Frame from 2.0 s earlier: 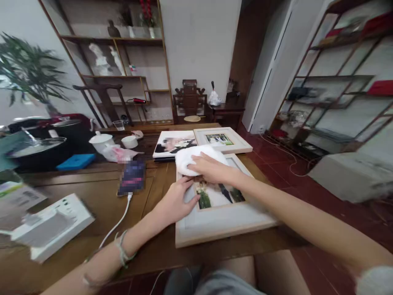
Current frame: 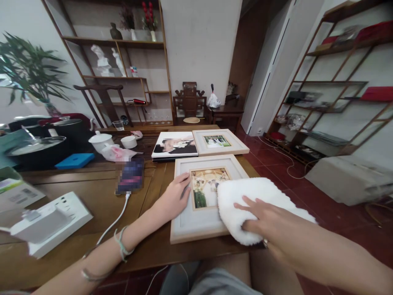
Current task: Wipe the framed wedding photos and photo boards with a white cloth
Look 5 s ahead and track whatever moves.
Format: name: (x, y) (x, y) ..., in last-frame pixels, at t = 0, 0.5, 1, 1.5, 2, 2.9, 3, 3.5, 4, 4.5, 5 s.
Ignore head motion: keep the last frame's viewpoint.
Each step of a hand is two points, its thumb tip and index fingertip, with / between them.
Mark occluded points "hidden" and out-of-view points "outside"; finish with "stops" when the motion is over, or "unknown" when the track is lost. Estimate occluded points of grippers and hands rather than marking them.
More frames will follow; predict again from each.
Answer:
white fluffy cloth: (255, 208) (222, 200) (248, 200) (212, 188) (215, 175) (225, 159) (226, 161) (235, 182) (231, 176) (229, 168) (238, 196)
left hand: (191, 187)/(196, 179) (188, 187)/(196, 181) (189, 185)/(196, 179) (186, 182)/(191, 172) (193, 187)/(192, 172) (194, 193)/(193, 176) stops
right hand: (271, 234)/(244, 234) (234, 229)/(216, 231) (262, 228)/(238, 229) (204, 213)/(193, 207) (210, 195)/(201, 195) (234, 169)/(221, 169) (235, 178)/(222, 176) (239, 204)/(221, 196) (235, 197)/(220, 194) (227, 186)/(214, 179) (244, 222)/(225, 222)

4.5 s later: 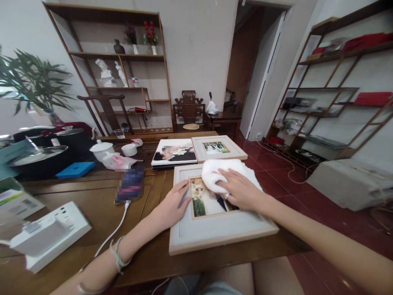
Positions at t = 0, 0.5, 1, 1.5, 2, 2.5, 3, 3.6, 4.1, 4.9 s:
white fluffy cloth: (227, 175) (237, 204) (219, 173) (227, 208) (213, 168) (230, 213) (208, 170) (225, 212) (206, 151) (242, 172)
left hand: (191, 197)/(194, 185) (191, 196)/(194, 184) (191, 197)/(194, 184) (188, 196)/(194, 184) (190, 196)/(193, 184) (188, 197)/(191, 184) (189, 191)/(187, 172) (193, 196)/(194, 184) stops
right hand: (226, 193)/(213, 186) (243, 230)/(225, 231) (220, 191)/(206, 184) (228, 236)/(215, 236) (209, 183)/(196, 175) (237, 243)/(213, 242) (204, 189)/(190, 182) (236, 239)/(228, 238) (207, 163)/(196, 163) (250, 185)/(235, 188)

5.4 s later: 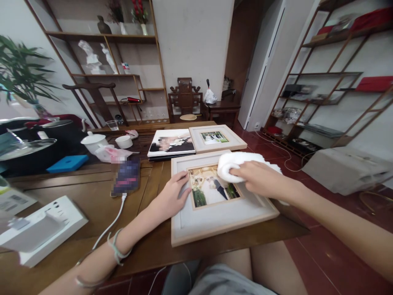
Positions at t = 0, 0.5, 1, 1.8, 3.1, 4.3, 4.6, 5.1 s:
white fluffy cloth: (244, 167) (251, 174) (246, 160) (238, 138) (225, 181) (228, 207) (225, 199) (209, 171)
left hand: (191, 187)/(193, 179) (190, 185)/(192, 176) (189, 185)/(192, 176) (189, 185)/(193, 177) (189, 185)/(193, 176) (188, 185)/(192, 176) (187, 186)/(192, 176) (182, 182)/(189, 168)
right hand: (252, 179)/(235, 180) (257, 188)/(240, 190) unknown

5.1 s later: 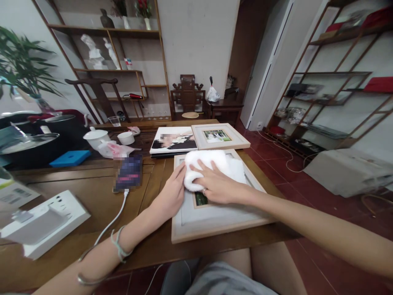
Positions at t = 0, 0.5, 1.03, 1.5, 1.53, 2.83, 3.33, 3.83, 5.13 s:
white fluffy cloth: (212, 169) (246, 197) (238, 157) hidden hidden (240, 173) (226, 169) (225, 185) (226, 200)
left hand: (185, 180)/(191, 165) (191, 183)/(194, 174) (192, 183)/(194, 174) (193, 183)/(195, 174) (193, 183)/(195, 174) (193, 183)/(194, 174) (192, 184)/(193, 174) (191, 183)/(194, 173) (187, 178)/(191, 171)
right hand: (207, 190)/(193, 188) (252, 225)/(231, 222) (234, 169)/(226, 170) unknown

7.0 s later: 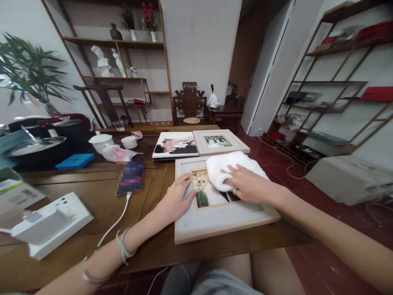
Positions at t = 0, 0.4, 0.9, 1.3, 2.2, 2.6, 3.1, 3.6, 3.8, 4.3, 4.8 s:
white fluffy cloth: (233, 170) (238, 196) (222, 162) (228, 219) (220, 176) (229, 208) (234, 156) (264, 206) (248, 181) (261, 198) (228, 217)
right hand: (238, 188)/(225, 186) (234, 221)/(217, 212) (220, 179)/(205, 173) (235, 251)/(210, 243) (224, 191)/(205, 193) (245, 230)/(217, 230) (232, 162)/(221, 156) (289, 233)/(255, 221) (266, 202)/(241, 196) (284, 221)/(257, 220) (232, 253)/(208, 245)

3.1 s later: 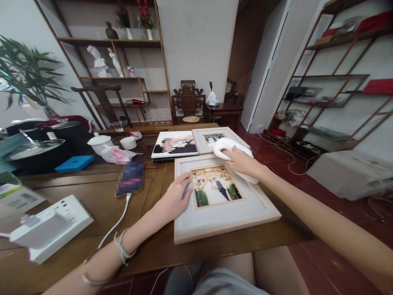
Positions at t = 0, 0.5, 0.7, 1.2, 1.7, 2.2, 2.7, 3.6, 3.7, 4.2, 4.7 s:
white fluffy cloth: (233, 154) (265, 204) (248, 179) (261, 197) (228, 217) (248, 179) (223, 170) (218, 174) (224, 190) (232, 162) (219, 198)
left hand: (192, 188)/(196, 179) (192, 187)/(195, 178) (193, 188)/(196, 179) (192, 188)/(194, 177) (190, 190)/(195, 177) (192, 189)/(195, 178) (192, 189)/(196, 177) (192, 188)/(199, 178) (192, 189)/(196, 177) (192, 187)/(193, 178) (188, 182)/(189, 170)
right hand: (232, 160)/(221, 154) (290, 231)/(255, 220) (267, 201)/(241, 195) (285, 219)/(258, 219) (232, 253)/(208, 245) (262, 201)/(238, 194) (227, 189)/(208, 188) (220, 195)/(200, 194) (232, 212)/(207, 214) (238, 181)/(218, 175) (230, 220)/(205, 223)

